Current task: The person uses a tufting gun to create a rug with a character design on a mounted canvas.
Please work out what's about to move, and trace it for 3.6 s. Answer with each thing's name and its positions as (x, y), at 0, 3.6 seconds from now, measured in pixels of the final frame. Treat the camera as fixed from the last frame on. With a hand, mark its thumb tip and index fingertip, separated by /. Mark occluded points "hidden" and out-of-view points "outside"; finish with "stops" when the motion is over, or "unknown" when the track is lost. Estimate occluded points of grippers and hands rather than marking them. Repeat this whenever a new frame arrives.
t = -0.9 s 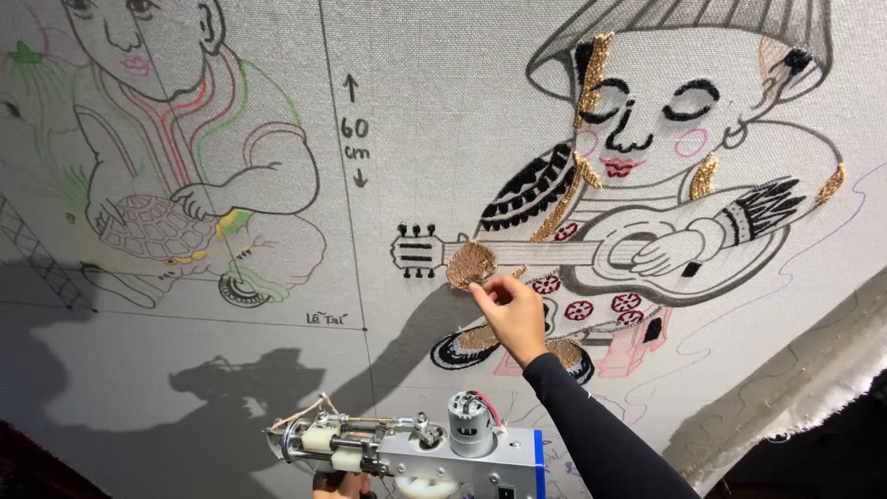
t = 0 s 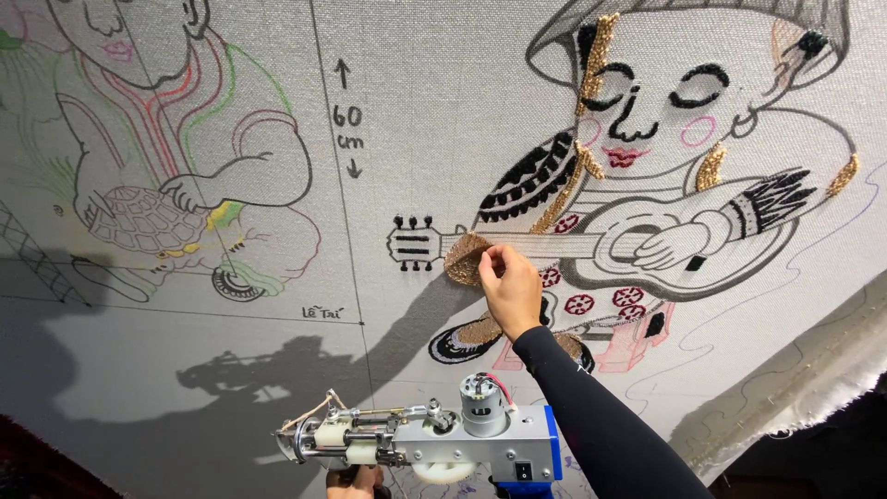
silver and blue tufting gun threaded with yarn: (432, 444) (461, 459)
left hand: (363, 451)/(368, 445) (395, 435)/(404, 431)
right hand: (483, 257)/(490, 260) (510, 306)/(516, 306)

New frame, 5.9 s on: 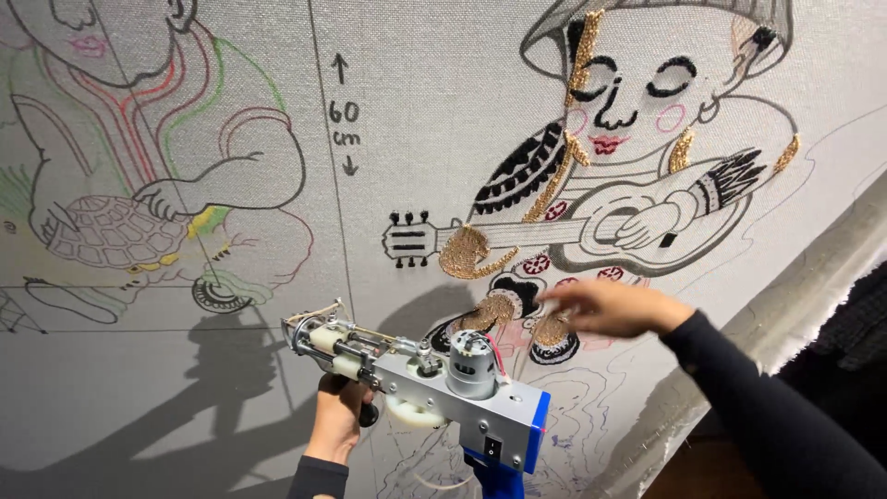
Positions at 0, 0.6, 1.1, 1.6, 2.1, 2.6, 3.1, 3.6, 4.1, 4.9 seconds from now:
silver and blue tufting gun threaded with yarn: (432, 387) (536, 364) (619, 384) (608, 376) (604, 373) (570, 368) (538, 362) (539, 357) (541, 353) (544, 348)
left hand: (364, 372)/(365, 369) (455, 346)/(451, 358) (534, 344)/(533, 345) (534, 343)/(531, 344) (530, 342)/(525, 341) (512, 337)/(513, 332) (498, 325)/(499, 327) (499, 322)/(497, 321) (497, 319)/(493, 311) (497, 304)/(498, 304)
right hand: (564, 324)/(539, 297) (572, 453)/(554, 433) (632, 452)/(629, 446) (619, 439)/(615, 438) (612, 433)/(605, 431) (569, 428)/(575, 424) (524, 421)/(554, 398) (527, 409)/(556, 388) (523, 404)/(550, 383) (523, 398)/(539, 396)

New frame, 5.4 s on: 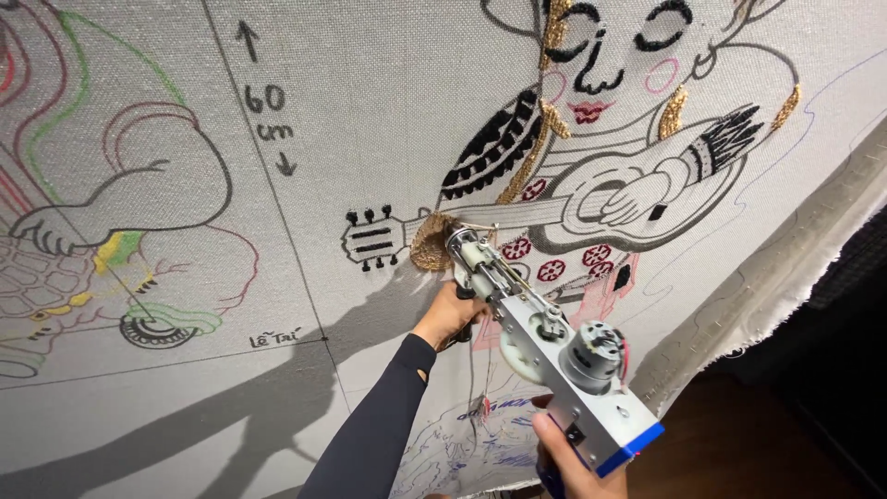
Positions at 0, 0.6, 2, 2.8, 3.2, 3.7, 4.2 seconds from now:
silver and blue tufting gun threaded with yarn: (549, 347) (620, 384) (582, 374) (563, 372) (609, 397) (594, 386) (558, 363)
left hand: (487, 302)/(487, 304) (522, 332)/(517, 330) (486, 344)/(493, 328) (498, 328)/(496, 336) (517, 342)/(510, 356) (518, 350)/(512, 347) (496, 326)/(492, 325)
right hand: (541, 422)/(558, 399) (625, 466)/(602, 435) (591, 460)/(585, 443) (564, 449)/(569, 428) (617, 479)/(603, 454) (604, 466)/(595, 447) (556, 438)/(559, 423)

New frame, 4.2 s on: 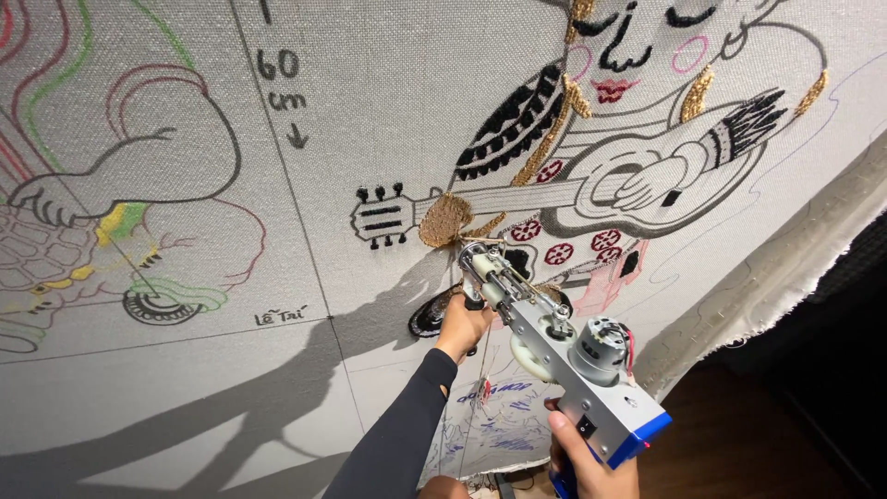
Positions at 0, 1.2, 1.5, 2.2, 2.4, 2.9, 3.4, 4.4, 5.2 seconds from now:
silver and blue tufting gun threaded with yarn: (557, 347) (531, 334) (529, 335) (532, 329) (533, 329) (537, 323) (536, 320) (616, 367) (622, 375)
left hand: (495, 309)/(491, 308) (482, 299)/(478, 298) (480, 296)/(477, 293) (479, 288)/(477, 286) (480, 287)/(477, 287) (481, 278)/(476, 281) (479, 275)/(475, 272) (522, 319)/(519, 314) (461, 254)/(474, 256)
right hand: (554, 420)/(558, 405) (522, 408)/(543, 385) (518, 404)/(543, 383) (520, 400)/(542, 381) (521, 401)/(540, 386) (520, 392)/(527, 391) (521, 389)/(528, 387) (628, 446)/(602, 419) (629, 450)/(615, 427)

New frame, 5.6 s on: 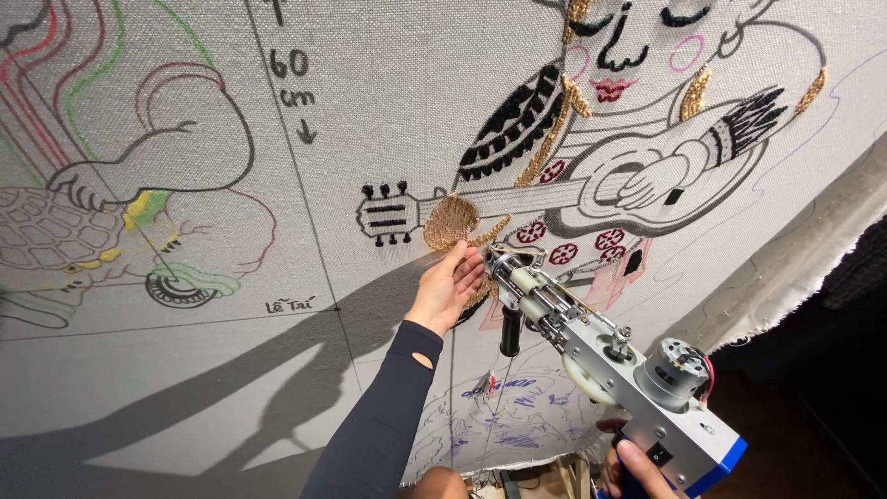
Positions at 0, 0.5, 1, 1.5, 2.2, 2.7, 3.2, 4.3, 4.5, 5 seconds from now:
silver and blue tufting gun threaded with yarn: (613, 371) (606, 370) (604, 368) (600, 362) (545, 335) (541, 334) (546, 325) (544, 317) (562, 325) (639, 347)
left hand: (461, 247)/(474, 252) (501, 338)/(500, 314) (522, 330)/(518, 334) (519, 332)/(516, 335) (498, 303)/(495, 301) (493, 296)/(489, 293) (493, 287)/(489, 287) (492, 278)/(489, 284) (501, 288)/(497, 292) (540, 303)/(538, 300)
right hand: (618, 446)/(607, 424) (611, 449)/(600, 426) (614, 442)/(600, 423) (613, 434)/(594, 419) (538, 407)/(551, 400) (529, 401)/(545, 392) (534, 393)/(542, 393) (540, 390)/(551, 386) (565, 398)/(573, 393) (660, 429)/(625, 411)

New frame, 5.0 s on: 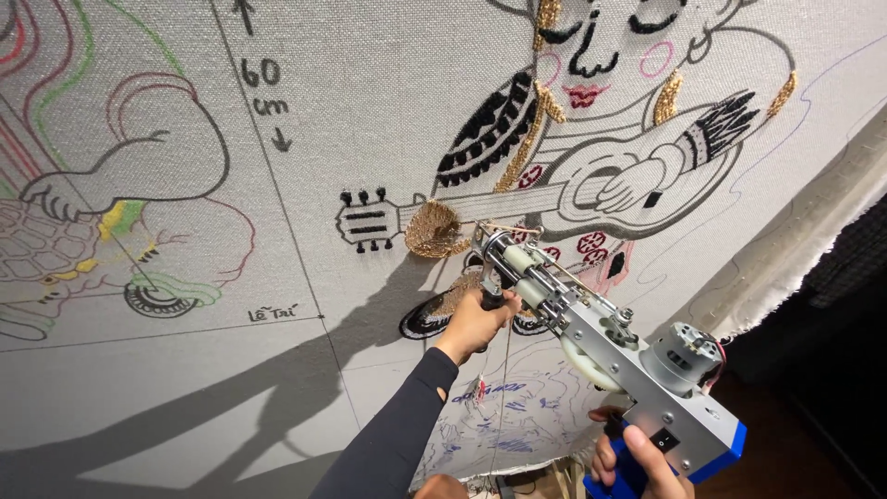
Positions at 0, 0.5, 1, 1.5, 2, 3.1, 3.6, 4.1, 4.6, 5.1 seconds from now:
silver and blue tufting gun threaded with yarn: (613, 349) (629, 366) (617, 371) (604, 364) (588, 360) (557, 331) (535, 319) (537, 314) (608, 352) (639, 357)
left hand: (517, 307)/(516, 304) (437, 251)/(460, 256) (455, 267)/(465, 272) (454, 259)/(450, 258) (500, 322)/(495, 300) (498, 297)/(491, 297) (484, 284)/(479, 290) (485, 280)/(479, 288) (517, 310)/(519, 309) (485, 272)/(484, 260)
right hand: (631, 432)/(599, 414) (647, 449)/(614, 429) (635, 451)/(606, 433) (624, 451)/(598, 431) (604, 433)/(583, 417) (559, 402)/(551, 392) (519, 384)/(527, 392) (522, 382)/(527, 386) (622, 435)/(601, 414) (654, 445)/(617, 419)

